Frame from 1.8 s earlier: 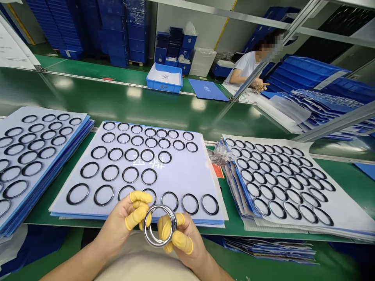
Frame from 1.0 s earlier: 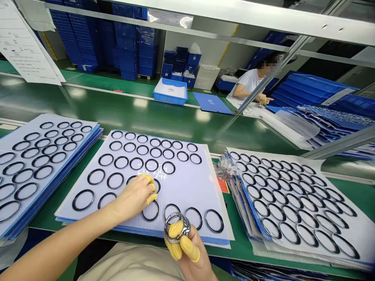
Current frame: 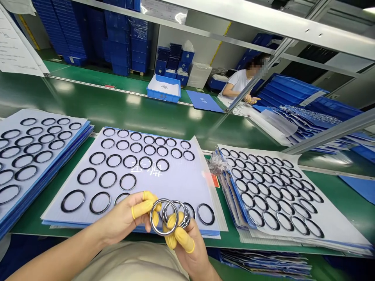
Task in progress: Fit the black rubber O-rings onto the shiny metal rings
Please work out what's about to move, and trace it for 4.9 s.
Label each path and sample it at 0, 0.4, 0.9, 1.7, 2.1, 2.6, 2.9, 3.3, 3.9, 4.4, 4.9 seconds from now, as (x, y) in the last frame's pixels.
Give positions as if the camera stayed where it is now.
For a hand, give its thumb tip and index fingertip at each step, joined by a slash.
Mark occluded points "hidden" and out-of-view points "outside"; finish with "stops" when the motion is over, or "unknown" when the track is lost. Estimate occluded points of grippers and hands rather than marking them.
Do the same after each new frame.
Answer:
stack of shiny metal rings: (176, 215) (176, 217) (174, 223) (171, 219) (170, 215) (167, 216) (169, 219) (167, 225) (162, 215) (162, 216) (161, 221)
shiny metal ring: (128, 182) (128, 182) (128, 182) (127, 179) (153, 209) (150, 217) (155, 225) (157, 230) hidden hidden hidden
shiny metal ring: (108, 179) (108, 179) (108, 179) (108, 179) (108, 179) (108, 179) (108, 179) (108, 179) (106, 176) (141, 215) (149, 226)
left hand: (159, 203)/(156, 211) (158, 205)/(158, 211) (150, 199)/(154, 191) (133, 185)/(132, 191) (143, 202)/(144, 213) (139, 208)/(140, 221) (144, 217)/(144, 231) (147, 218)/(144, 229) (110, 183)/(111, 186) (132, 204)/(135, 213) (141, 212)/(140, 220)
right hand: (177, 231)/(168, 232) (179, 235)/(168, 236) (184, 238)/(170, 232) (179, 229)/(169, 227) (172, 230)/(163, 227) (170, 232)/(161, 228) (170, 240)/(161, 237) (174, 243)/(162, 239) (171, 227)/(164, 233) (165, 231)/(156, 234) (165, 241)/(152, 239)

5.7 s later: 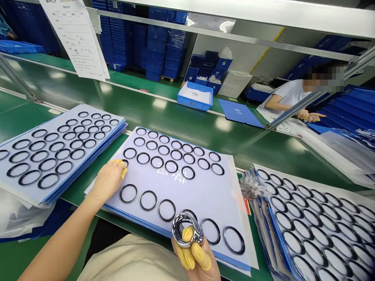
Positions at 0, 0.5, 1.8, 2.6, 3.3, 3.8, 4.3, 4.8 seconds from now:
stack of shiny metal rings: (187, 229) (188, 225) (185, 232) (180, 241) (180, 244) (186, 241) (186, 245) (189, 247)
shiny metal ring: (119, 166) (173, 213) hidden hidden hidden hidden hidden hidden
left hand: (127, 171)/(126, 174) (162, 202)/(161, 210) (172, 217)/(173, 216) (184, 229)/(193, 231) (186, 231)/(192, 237) (162, 208)/(167, 201) (175, 257)/(176, 273) (181, 267)/outside
right hand: (194, 245)/(184, 235) (192, 238)/(181, 238) (186, 249)/(177, 248) (164, 263)/(159, 265) (163, 265)/(159, 266) (169, 251)/(163, 243) (161, 251)/(165, 250) outside/(167, 247)

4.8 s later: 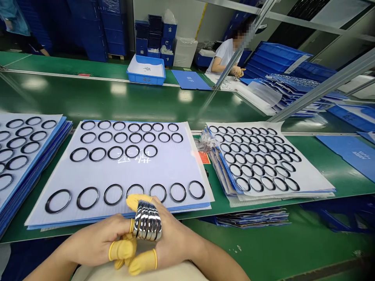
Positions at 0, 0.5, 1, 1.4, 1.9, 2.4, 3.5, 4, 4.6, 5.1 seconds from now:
stack of shiny metal rings: (148, 222) (143, 220) (137, 223) (139, 221) (143, 221) (139, 222) (145, 224) (142, 217) (141, 216) (140, 221)
left hand: (130, 249)/(138, 258) (135, 215)/(137, 235) (136, 220)/(144, 228) (135, 218)/(141, 230) (132, 227)/(138, 235) (121, 248)/(114, 247) (139, 225)/(131, 241) (133, 224)/(136, 226) (137, 221)/(141, 222) (137, 227)/(135, 234)
right hand: outside/(127, 234) (123, 272)/(130, 199) (129, 269)/(118, 235) outside/(116, 258) (131, 260)/(120, 247) (119, 254)/(128, 248) outside/(124, 227) (135, 262)/(123, 207) (147, 222)/(146, 199) (161, 202)/(150, 187)

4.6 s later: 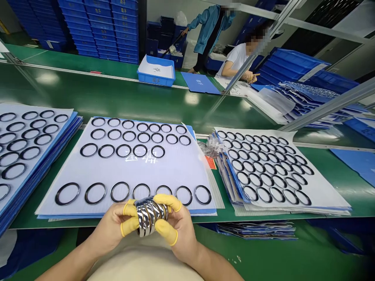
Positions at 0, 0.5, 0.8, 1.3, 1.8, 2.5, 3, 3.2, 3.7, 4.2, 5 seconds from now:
stack of shiny metal rings: (151, 216) (149, 222) (150, 222) (148, 217) (148, 219) (153, 222) (157, 229) (155, 228) (152, 225) (153, 222) (158, 222)
left hand: (146, 221)/(149, 222) (146, 228)/(143, 234) (143, 229)/(143, 235) (137, 222)/(141, 231) (141, 219)/(143, 231) (134, 252)/(140, 268) (136, 240)/(155, 255) (145, 222)/(154, 241) (146, 220)/(148, 232) (141, 213)/(148, 225) (137, 242)/(153, 249)
right hand: (157, 224)/(158, 200) (171, 205)/(161, 188) (167, 225)/(162, 189) (167, 223)/(149, 226) (157, 254)/(135, 254) outside/(120, 240) outside/(134, 213) outside/(138, 209) (134, 268)/(150, 191) (144, 258)/(129, 241) outside/(139, 204)

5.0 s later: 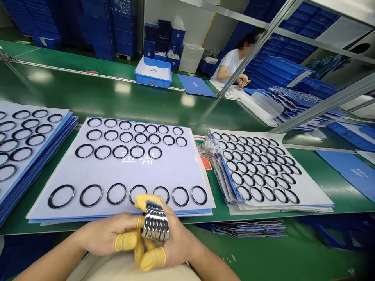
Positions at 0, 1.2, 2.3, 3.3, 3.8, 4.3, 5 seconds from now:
stack of shiny metal rings: (155, 222) (147, 220) (148, 225) (142, 219) (143, 216) (148, 216) (152, 228)
left hand: (135, 243)/(151, 249) (136, 215)/(141, 224) (130, 244)/(153, 247) (137, 211)/(144, 222) (138, 209)/(146, 219) (137, 217)/(135, 227) (130, 233)/(147, 249)
right hand: outside/(137, 205) (137, 258)/(127, 247) outside/(135, 221) (137, 253)/(123, 261) (140, 261)/(121, 248) (136, 245)/(129, 243) outside/(138, 205)

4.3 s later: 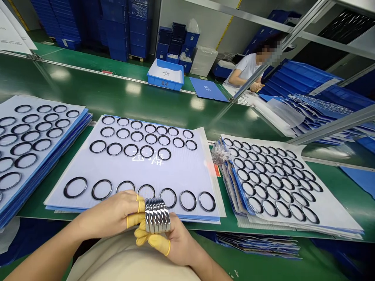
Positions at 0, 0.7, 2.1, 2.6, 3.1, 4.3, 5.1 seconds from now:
stack of shiny metal rings: (157, 216) (163, 229) (161, 218) (158, 219) (164, 221) (154, 211) hidden
left hand: (147, 216)/(144, 226) (143, 230)/(156, 250) (152, 246)/(163, 221) (141, 259)/(140, 241) (149, 225)/(157, 246) (148, 227)/(159, 208) unknown
right hand: (147, 244)/(138, 241) outside/(149, 205) (157, 248)/(140, 233) (142, 233)/(141, 233) (143, 267)/(148, 203) (158, 234)/(154, 228) (195, 159)/(195, 159)

